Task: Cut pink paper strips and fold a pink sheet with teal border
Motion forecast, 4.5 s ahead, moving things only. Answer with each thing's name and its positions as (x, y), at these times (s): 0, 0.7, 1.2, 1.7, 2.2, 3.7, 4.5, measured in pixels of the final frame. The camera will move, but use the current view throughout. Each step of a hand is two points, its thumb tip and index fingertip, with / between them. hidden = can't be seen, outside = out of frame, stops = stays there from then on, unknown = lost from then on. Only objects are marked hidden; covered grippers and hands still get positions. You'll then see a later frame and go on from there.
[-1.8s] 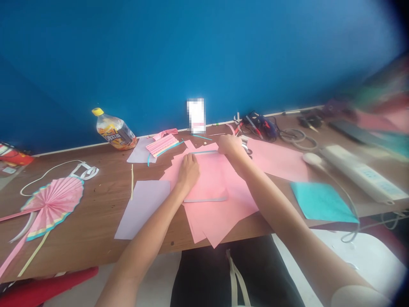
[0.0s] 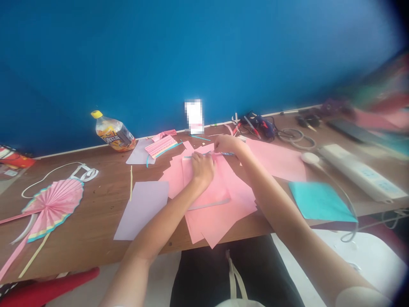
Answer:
pink sheet with teal border: (210, 182) (205, 180) (201, 184) (200, 185) (202, 185) (203, 181) (207, 180)
thin roll of tape: (228, 153) (221, 146) (215, 149) (211, 147) (212, 147) (218, 137) (224, 131)
left hand: (214, 160)/(207, 155) (206, 147)/(205, 152) (204, 149)/(202, 153) (204, 149)/(202, 154) (205, 148)/(203, 153) (201, 151)/(202, 153) (200, 149)/(200, 153)
right hand: (217, 152)/(216, 153) (212, 147)/(211, 149) (208, 145)/(203, 146) (209, 144)/(203, 147) (206, 146)/(204, 149) (220, 128)/(211, 132) (217, 123)/(220, 121)

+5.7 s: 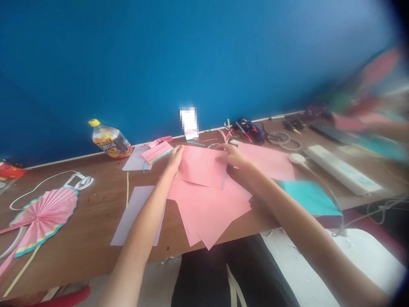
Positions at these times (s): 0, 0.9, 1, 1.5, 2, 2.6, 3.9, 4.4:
pink sheet with teal border: (202, 166) (200, 193) (198, 184) (204, 182) (223, 182) stops
thin roll of tape: (216, 147) (216, 147) (216, 147) (216, 149) (211, 149) (209, 151) (218, 151) (221, 155)
left hand: (184, 147)/(185, 150) (208, 161)/(208, 161) (203, 157)/(203, 157) (193, 158)/(200, 156) (200, 158)/(201, 154) (205, 153)/(204, 152) (207, 154)/(205, 152) (209, 158)/(207, 159)
right hand: (217, 158)/(215, 150) (213, 161)/(213, 163) (218, 157)/(216, 158) (214, 154)/(213, 155) (216, 154)/(214, 156) (214, 158)/(212, 160) (214, 159)/(213, 161) (216, 157)/(213, 153)

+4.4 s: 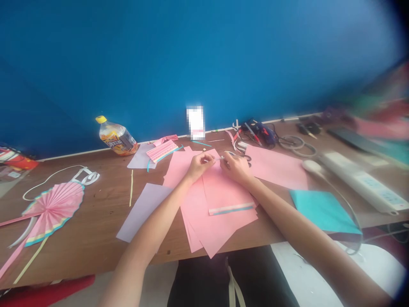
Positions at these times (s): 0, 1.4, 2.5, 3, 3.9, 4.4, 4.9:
pink sheet with teal border: (227, 187) (215, 179) (221, 180) (221, 181) (223, 184) (225, 187) (218, 183)
thin roll of tape: (228, 159) (231, 158) (231, 156) (226, 166) stops
left hand: (215, 161)/(213, 162) (210, 161)/(205, 158) (205, 153)/(205, 157) (208, 154)/(206, 160) (215, 158)/(213, 161) (212, 160)/(210, 164) (210, 158)/(208, 155)
right hand: (223, 160)/(219, 156) (228, 155)/(228, 156) (230, 154)/(227, 156) (222, 157)/(222, 162) (220, 157)/(218, 160) (220, 158)/(219, 164) (225, 154)/(222, 157)

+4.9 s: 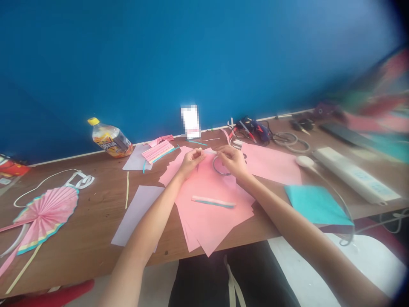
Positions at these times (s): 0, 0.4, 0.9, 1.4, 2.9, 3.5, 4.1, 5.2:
pink sheet with teal border: (214, 182) (216, 181) (216, 179) (215, 180) (212, 182) (212, 181) (212, 182) (213, 172)
thin roll of tape: (222, 165) (221, 155) (239, 155) (223, 152) (222, 146) (220, 152) (218, 161) (223, 144)
left hand: (206, 157)/(204, 154) (206, 156)/(203, 150) (204, 155)/(201, 150) (203, 155)/(202, 150) (204, 155)/(203, 150) (204, 155)/(203, 150) (204, 155)/(201, 150) (196, 153)/(194, 146)
right hand: (220, 152)/(218, 156) (222, 153)/(219, 154) (239, 148)/(238, 149) (223, 153)/(220, 154) (227, 156)/(222, 144) (221, 155)/(218, 140) (221, 151)/(220, 153) (218, 141)/(219, 141)

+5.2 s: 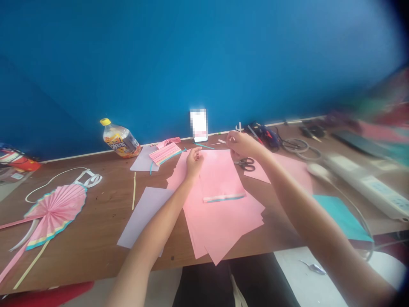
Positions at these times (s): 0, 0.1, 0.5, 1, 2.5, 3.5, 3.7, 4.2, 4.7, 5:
thin roll of tape: (233, 148) (229, 147) (221, 157) stops
right hand: (228, 145)/(228, 145) (221, 145)/(222, 145) (210, 152)/(211, 153) (209, 152)/(211, 152) (208, 154)/(210, 155) (209, 152)/(210, 152) (210, 153)/(210, 152) stops

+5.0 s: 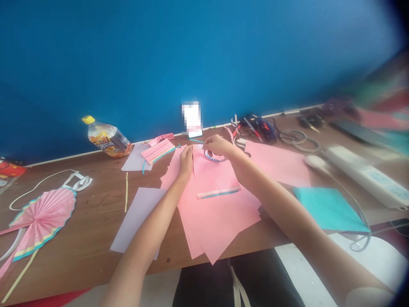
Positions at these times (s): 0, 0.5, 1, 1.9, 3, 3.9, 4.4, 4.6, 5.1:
thin roll of tape: (215, 153) (215, 153) (215, 153) (216, 153) (239, 152) (237, 151) (236, 154) stops
left hand: (193, 149)/(197, 148) (193, 150)/(198, 147) (193, 149)/(198, 147) (193, 148)/(196, 149) (195, 151)/(197, 149) (193, 150)/(194, 149) (192, 152)/(191, 148) (192, 153)/(193, 151) (190, 157)/(199, 155)
right hand: (205, 150)/(205, 151) (205, 150)/(206, 151) (206, 150)/(205, 151) (207, 148)/(207, 149) (226, 148)/(228, 142) stops

